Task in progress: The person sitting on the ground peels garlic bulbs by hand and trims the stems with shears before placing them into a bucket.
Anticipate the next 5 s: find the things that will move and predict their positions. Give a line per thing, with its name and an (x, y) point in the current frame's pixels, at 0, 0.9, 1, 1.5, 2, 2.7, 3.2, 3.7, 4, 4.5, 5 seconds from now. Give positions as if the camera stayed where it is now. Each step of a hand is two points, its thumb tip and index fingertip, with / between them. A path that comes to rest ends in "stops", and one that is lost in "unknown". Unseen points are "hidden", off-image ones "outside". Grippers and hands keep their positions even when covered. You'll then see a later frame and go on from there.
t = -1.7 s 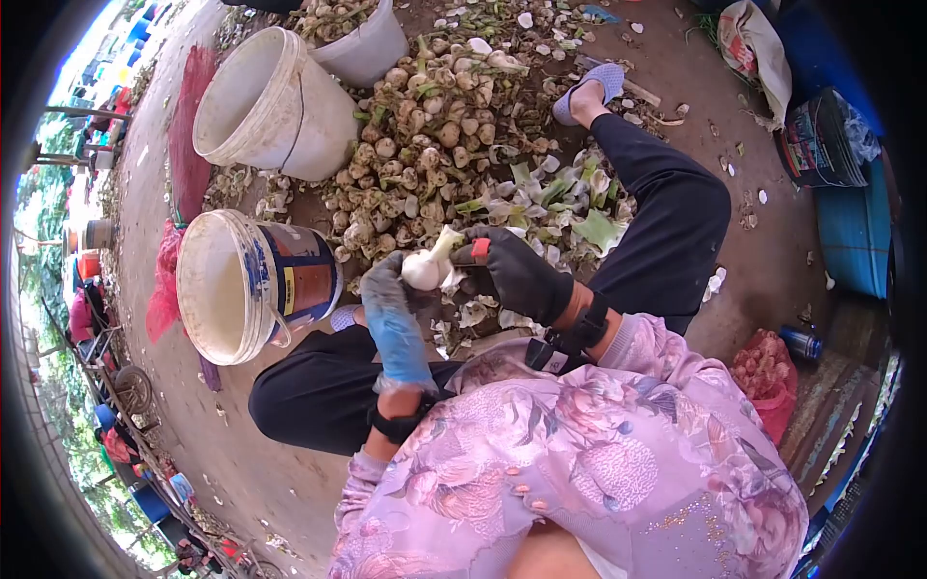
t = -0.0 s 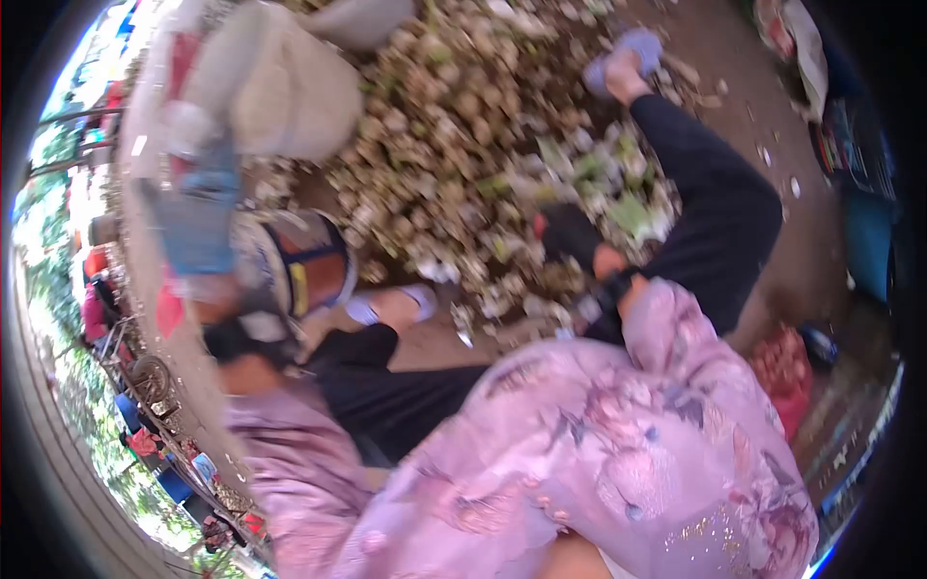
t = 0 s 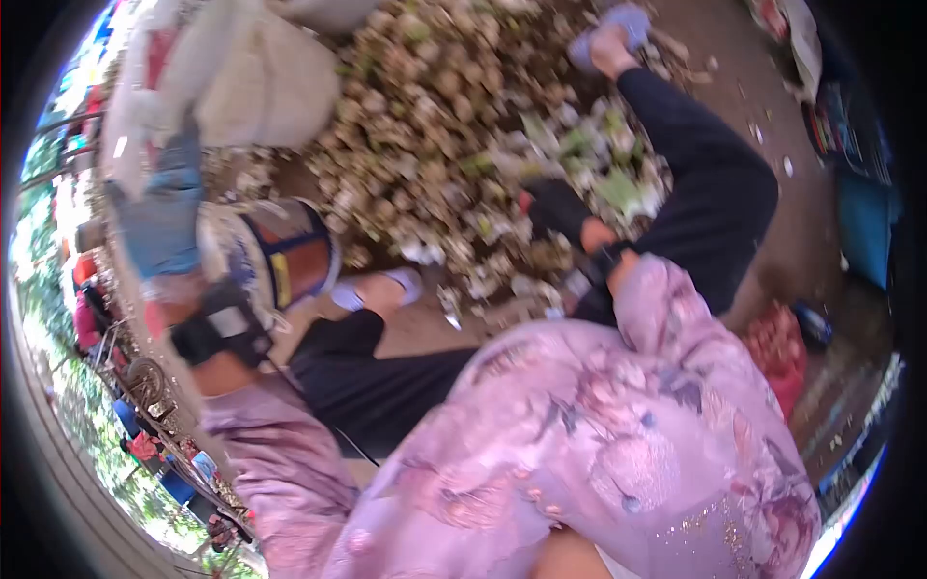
garlic bulb with stem: hidden (415, 261) (436, 277) (449, 307) (451, 305) (460, 294) (455, 318) (462, 325) (331, 220) hidden hidden
left hand: (133, 168)/(180, 124) (439, 266)/(416, 240) (456, 283)/(423, 248) (479, 319)/(438, 269) (415, 289)/(452, 252) (430, 281)/(470, 289) (417, 283)/(475, 308) (427, 291)/(461, 297) (291, 201)/(336, 207) (387, 221)/(366, 205) (460, 300)/(425, 261)
right hand: (520, 212)/(523, 210) (458, 269)/(443, 219) (465, 259)/(455, 229) (473, 294)/(460, 282) (482, 294)/(465, 275) (507, 272)/(512, 245) (503, 311)/(493, 297) (509, 236)/(502, 221) (500, 246)/(496, 237) (447, 221)/(450, 227) (448, 263)/(451, 264)

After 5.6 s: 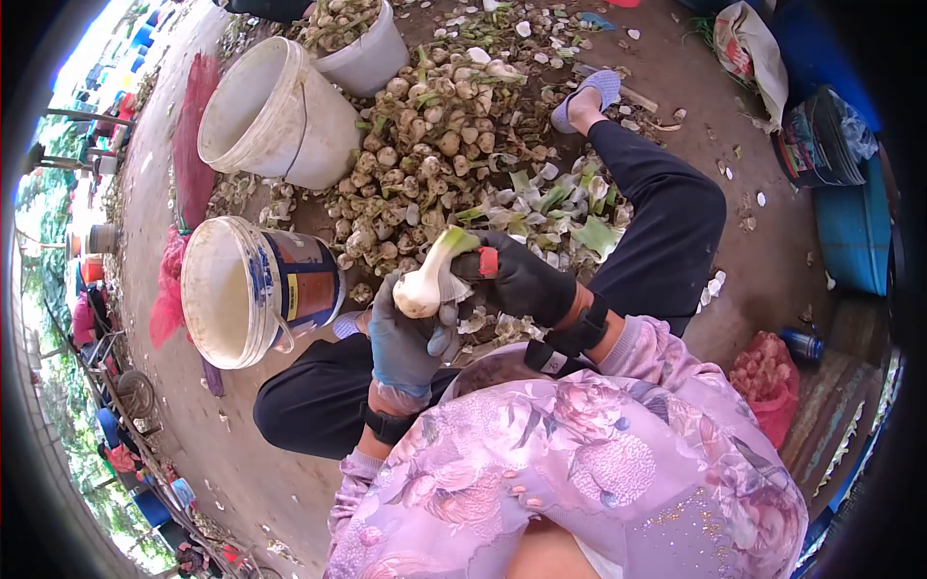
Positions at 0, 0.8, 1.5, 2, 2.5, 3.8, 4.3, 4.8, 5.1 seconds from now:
garlic bulb with stem: (419, 292) (438, 285) (428, 285) (370, 233) hidden hidden hidden hidden hidden
garlic bulb with stem: hidden hidden hidden hidden hidden (411, 181) (443, 255) (433, 274) (422, 276)
left hand: (389, 275)/(438, 276) (415, 263)/(431, 252) (394, 262)/(424, 252) (338, 207)/(370, 200) (367, 172)/(379, 171) (416, 224)/(412, 228) (466, 270)/(437, 227) (439, 279)/(436, 245) (407, 263)/(443, 264)
right hand: (459, 263)/(449, 265) (466, 263)/(471, 252) (456, 284)/(451, 277) (472, 226)/(464, 258) (502, 180)/(473, 224) (409, 195)/(415, 166) (455, 235)/(460, 233) (463, 264)/(461, 254) (465, 273)/(460, 267)

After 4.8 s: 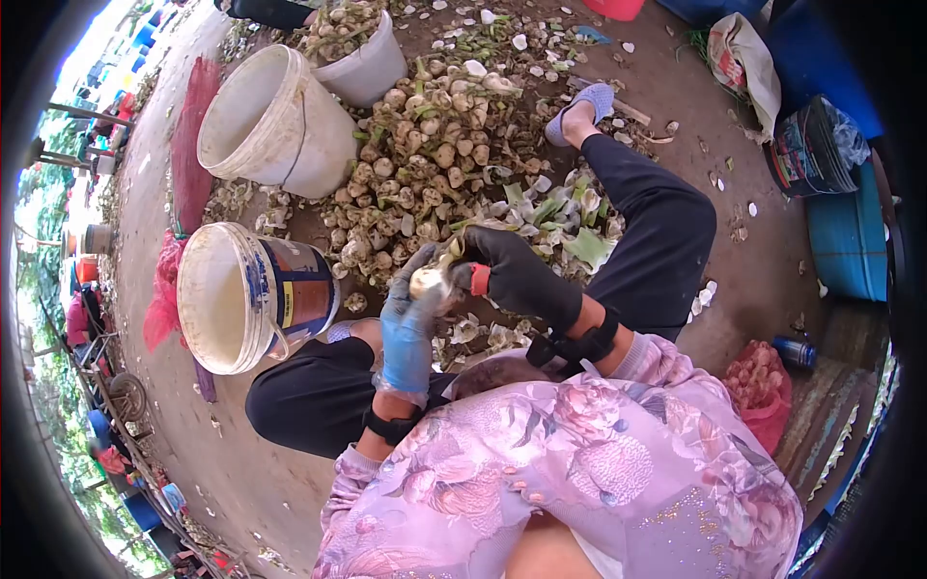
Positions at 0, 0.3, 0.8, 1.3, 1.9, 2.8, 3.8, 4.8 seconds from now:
garlic bulb with stem: (429, 284) (418, 286) (428, 296) (438, 314) (443, 308) (368, 249) hidden hidden
garlic bulb with stem: hidden hidden hidden hidden hidden hidden (382, 281) (410, 283)
left hand: (434, 288)/(432, 255) (403, 273)/(438, 274) (408, 289)/(442, 295) (431, 301)/(452, 306) (457, 317)/(451, 306) (366, 249)/(372, 246) (398, 289)/(376, 273) (380, 268)/(408, 268)
right hand: (457, 274)/(456, 264) (459, 282)/(455, 277) (474, 283)/(473, 254) (480, 283)/(476, 275) (473, 268)/(475, 257) (462, 253)/(467, 251) (405, 298)/(397, 283) (447, 273)/(442, 274)

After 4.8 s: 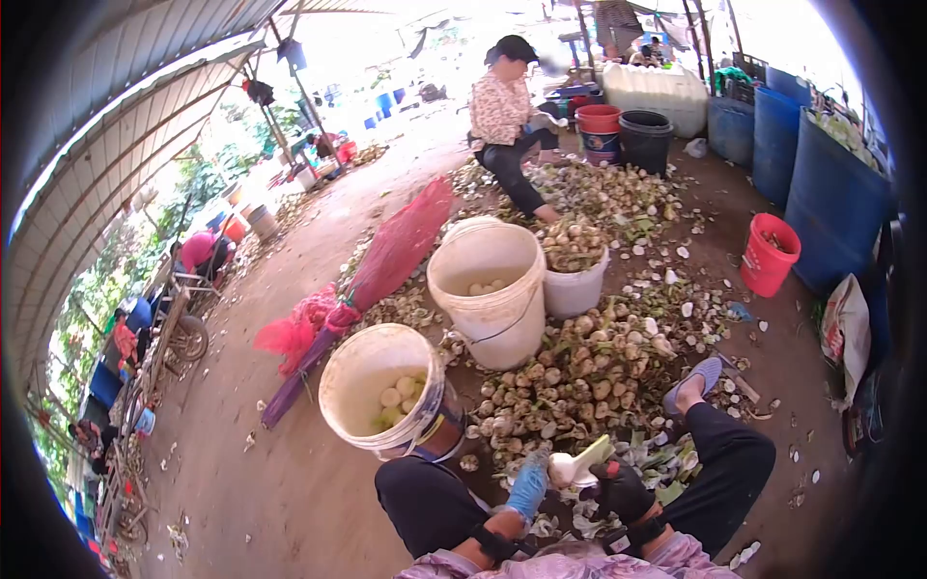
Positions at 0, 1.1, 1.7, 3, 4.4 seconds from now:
garlic bulb with stem: (563, 469) (589, 474) (427, 372) hidden hidden
left hand: (550, 450)/(564, 459) (579, 453)/(583, 450) (432, 399)/(455, 394) (585, 484)/(582, 454) (551, 463)/(559, 458)
right hand: (594, 473)/(589, 473) (599, 490)/(602, 488) (573, 474)/(575, 472) (588, 473)/(587, 466) (600, 475)/(595, 467)

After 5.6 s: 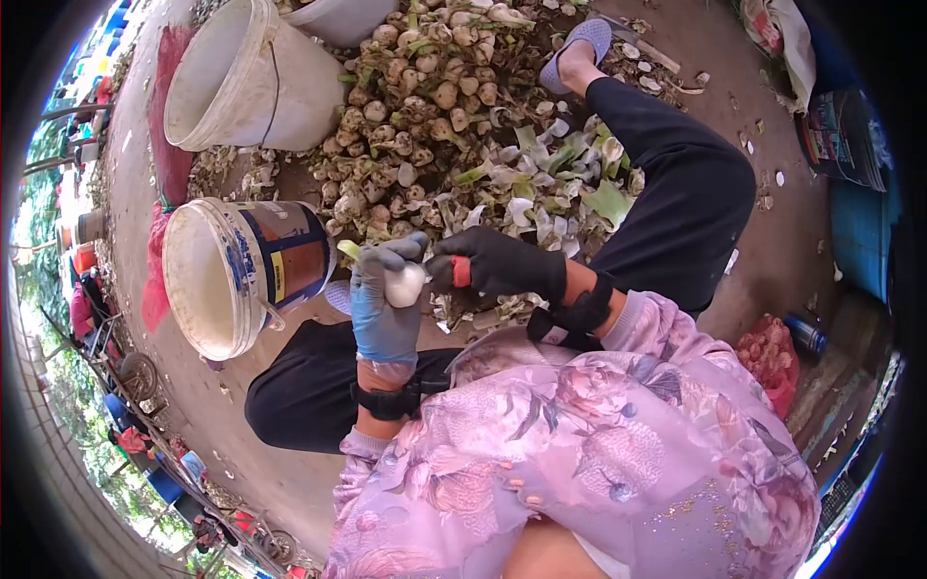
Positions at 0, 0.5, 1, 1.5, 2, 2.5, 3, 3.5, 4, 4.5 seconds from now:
garlic bulb with stem: (404, 284) (406, 266) (172, 114) hidden hidden hidden hidden hidden hidden hidden
garlic bulb with stem: hidden hidden hidden hidden (422, 191) (450, 186) (470, 285) (460, 292) (434, 278) (424, 277)
left hand: (365, 259)/(397, 254) (377, 250)/(400, 235) (218, 150)/(260, 119) (417, 194)/(406, 183) (425, 196)/(415, 184) (458, 192)/(440, 176) (488, 296)/(460, 265) (424, 263)/(471, 248) (400, 262)/(412, 245) (415, 263)/(423, 237)
right hand: (442, 282)/(438, 273) (445, 263)/(446, 257) (484, 261)/(486, 250) (474, 232)/(479, 228) (469, 251)/(465, 237) (513, 212)/(501, 185) (491, 269)/(491, 270) (504, 283)/(489, 281) (479, 272)/(477, 275) (450, 285)/(452, 268)

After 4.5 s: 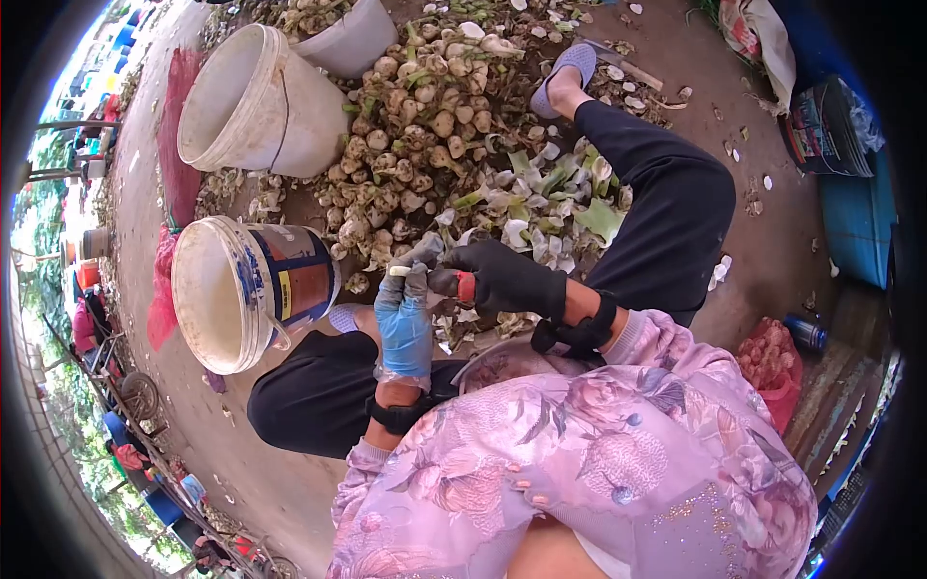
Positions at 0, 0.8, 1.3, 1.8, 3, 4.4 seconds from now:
garlic bulb with stem: hidden hidden hidden (444, 271) (434, 272) (428, 302)
left hand: (418, 268)/(424, 247) (244, 146)/(270, 134) (440, 241)/(423, 230) (469, 279)/(439, 259) (415, 266)/(414, 253) (394, 313)/(405, 302)
right hand: (449, 293)/(451, 278) (506, 248)/(504, 241) (486, 244)/(488, 239) (449, 256)/(451, 251) (484, 251)/(490, 231) (438, 294)/(444, 271)

